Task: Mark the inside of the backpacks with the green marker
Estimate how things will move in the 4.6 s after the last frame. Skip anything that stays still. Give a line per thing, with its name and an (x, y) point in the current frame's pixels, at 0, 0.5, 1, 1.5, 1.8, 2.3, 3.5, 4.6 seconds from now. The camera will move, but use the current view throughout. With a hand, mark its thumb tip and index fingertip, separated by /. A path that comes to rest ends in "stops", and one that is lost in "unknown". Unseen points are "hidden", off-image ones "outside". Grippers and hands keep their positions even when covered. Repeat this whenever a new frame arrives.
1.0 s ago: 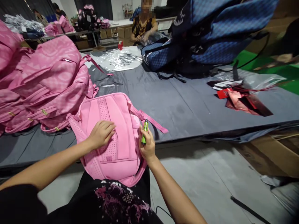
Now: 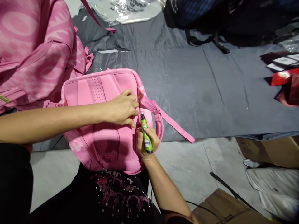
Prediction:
pink backpack: (105, 119) (106, 125) (102, 119) (100, 116) (101, 115) (101, 115) (100, 118) hidden
green marker: (146, 134) (147, 137) (150, 125) (149, 122) (147, 125) (147, 123) (145, 121) outside
left hand: (137, 127)/(129, 118) (126, 117)/(118, 107) (129, 124)/(126, 123) (128, 123)/(127, 123) (127, 121)/(127, 122) stops
right hand: (138, 133)/(142, 129) (140, 135)/(146, 130) (140, 122)/(140, 118) (135, 119)/(135, 122) (133, 121)/(134, 122) (132, 121)/(133, 122) (132, 118)/(134, 124) unknown

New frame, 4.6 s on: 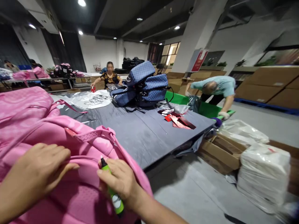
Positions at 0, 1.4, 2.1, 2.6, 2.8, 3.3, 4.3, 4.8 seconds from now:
pink backpack: (70, 177) (92, 191) (95, 189) (97, 185) (99, 183) (99, 189) (93, 191) (92, 187)
green marker: (112, 188) (95, 179) (103, 149) (103, 150) (103, 150) (103, 150) (100, 157) (100, 156)
right hand: (101, 183)/(98, 174) (90, 181)/(85, 170) (99, 157)/(99, 143) (102, 157)/(99, 145) (102, 158)/(99, 145) (102, 157)/(99, 144) (96, 160)/(94, 158) (97, 160)/(95, 161)

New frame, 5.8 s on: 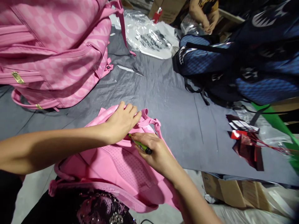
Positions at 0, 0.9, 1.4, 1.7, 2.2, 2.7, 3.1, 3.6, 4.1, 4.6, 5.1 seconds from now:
pink backpack: (117, 161) (126, 150) (134, 150) (132, 160) (125, 170) (129, 173) (127, 168) (127, 169) (125, 165) (124, 162) (124, 161)
green marker: (141, 145) (132, 147) (129, 147) (131, 147) (140, 146) (132, 143) (130, 140) (128, 140) (128, 138) stops
left hand: (131, 122)/(139, 113) (126, 125)/(137, 114) (127, 124)/(139, 114) (129, 126)/(140, 113) (129, 127)/(140, 113) (111, 132)/(136, 106) (112, 125)/(135, 107) (112, 126)/(135, 107) (108, 124)/(134, 107) stops
right hand: (136, 144)/(130, 144) (131, 148)/(132, 150) (128, 146)/(128, 145) (131, 147)/(129, 146) (135, 145)/(132, 142) (127, 143)/(124, 138) (125, 140)/(122, 135) (123, 139)/(120, 133) (121, 138)/(119, 131) (120, 134)/(119, 128) (122, 135)/(120, 129)

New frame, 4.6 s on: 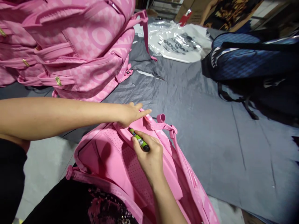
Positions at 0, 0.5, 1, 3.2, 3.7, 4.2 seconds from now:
pink backpack: (135, 167) (135, 166) (134, 165) hidden hidden (177, 144)

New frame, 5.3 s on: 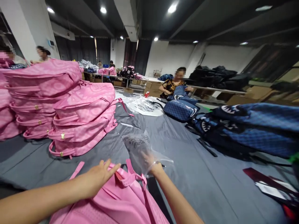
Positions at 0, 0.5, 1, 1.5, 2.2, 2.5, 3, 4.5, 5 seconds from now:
pink backpack: (114, 202) (123, 187) (112, 194) (111, 219) (103, 222) outside (104, 223) outside outside
green marker: hidden hidden hidden (167, 172) (114, 189) (109, 188) (106, 189) outside (133, 196)
small black card: hidden hidden hidden (155, 169) hidden hidden hidden hidden (118, 185)
left hand: (89, 187)/(118, 165) (96, 182)/(118, 166) (92, 178)/(119, 162) (97, 171)/(119, 162) (100, 170)/(119, 162) (100, 172)/(119, 162) (99, 172)/(118, 162) (108, 199)/(111, 206) (99, 201)/(103, 202)

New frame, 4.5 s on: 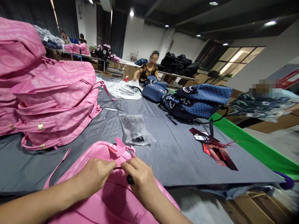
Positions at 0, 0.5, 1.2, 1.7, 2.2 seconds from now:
pink backpack: (110, 190) (106, 189) (101, 188) (103, 183) (101, 179)
green marker: (130, 179) (129, 160) (114, 167) (134, 159) (93, 165)
small black card: hidden (116, 157) (106, 166) (106, 165) hidden
left hand: (110, 167)/(113, 171) (102, 172)/(105, 172) (89, 167)/(86, 148) (91, 171)/(87, 149) (87, 170)/(85, 149)
right hand: (128, 166)/(122, 167) (126, 159)/(122, 159) (113, 168)/(108, 167) (111, 167)/(110, 168) (87, 167)/(90, 165)

